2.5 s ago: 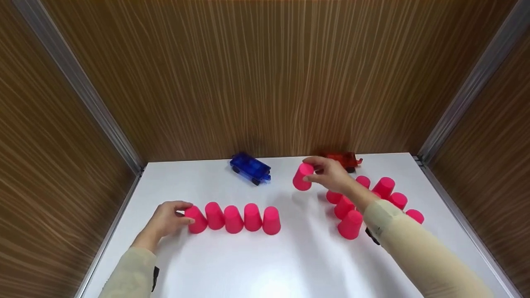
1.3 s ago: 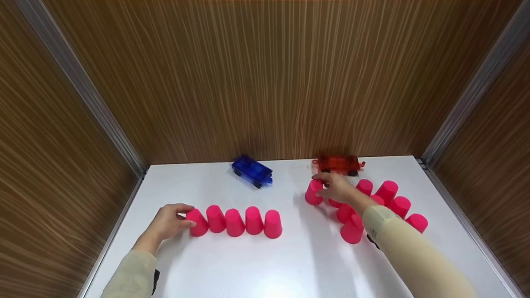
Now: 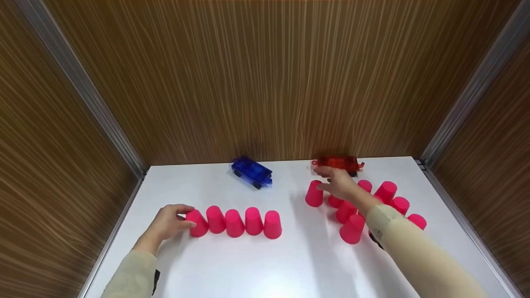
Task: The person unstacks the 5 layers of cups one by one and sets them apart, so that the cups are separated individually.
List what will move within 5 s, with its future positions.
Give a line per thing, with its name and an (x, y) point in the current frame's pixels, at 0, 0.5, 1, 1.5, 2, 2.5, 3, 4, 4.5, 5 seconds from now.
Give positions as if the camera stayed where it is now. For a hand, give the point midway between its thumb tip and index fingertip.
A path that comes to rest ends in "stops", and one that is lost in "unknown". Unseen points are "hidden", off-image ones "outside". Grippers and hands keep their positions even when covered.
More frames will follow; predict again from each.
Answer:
pink plastic cup: (272, 224) (272, 224) (272, 224) (281, 220) (316, 210) (321, 208) stops
right hand: (317, 177) (288, 195) (276, 213) (286, 212) (322, 202) (328, 201) (328, 198) (261, 209) (256, 214) (257, 216)

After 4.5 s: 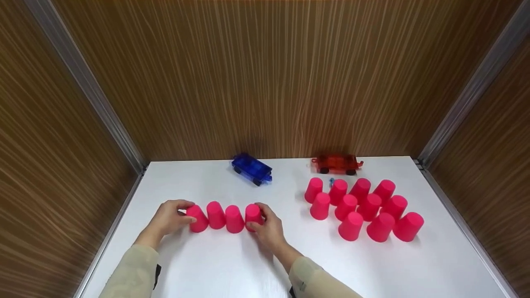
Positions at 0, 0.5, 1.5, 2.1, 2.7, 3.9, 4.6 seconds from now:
pink plastic cup: (253, 217) (254, 217) (303, 222) (321, 221) stops
right hand: (256, 211) (257, 212) (307, 215) (325, 214) (328, 215) (322, 201) (243, 206)

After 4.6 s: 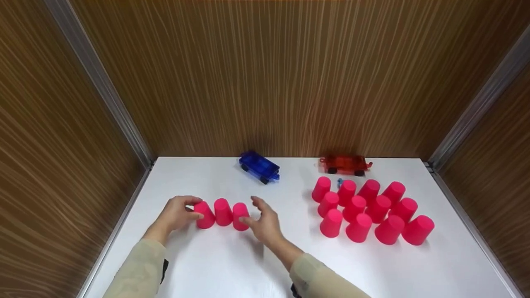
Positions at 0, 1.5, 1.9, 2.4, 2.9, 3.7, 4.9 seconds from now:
pink plastic cup: (240, 216) (265, 201) (286, 190) (300, 191) stops
right hand: (250, 204) (273, 194) (294, 186) (307, 188) (309, 189) (306, 181) (224, 206)

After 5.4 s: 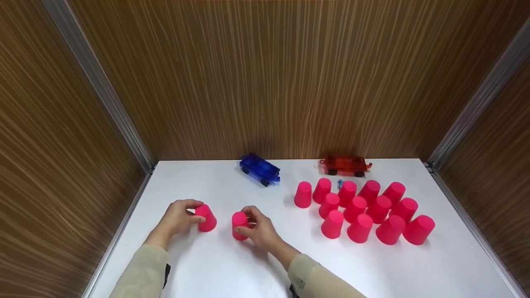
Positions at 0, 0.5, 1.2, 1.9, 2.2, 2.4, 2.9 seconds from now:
pink plastic cup: (240, 226) (275, 215) (298, 225) (302, 230) stops
pink plastic cup: (206, 218) (206, 218) (206, 218) (212, 218) (233, 210) (251, 207) (275, 203)
left hand: (209, 210) (208, 209) (209, 210) (214, 207) (237, 199) (255, 196) (281, 192)
right hand: (242, 217) (279, 205) (303, 216) (306, 222) stops

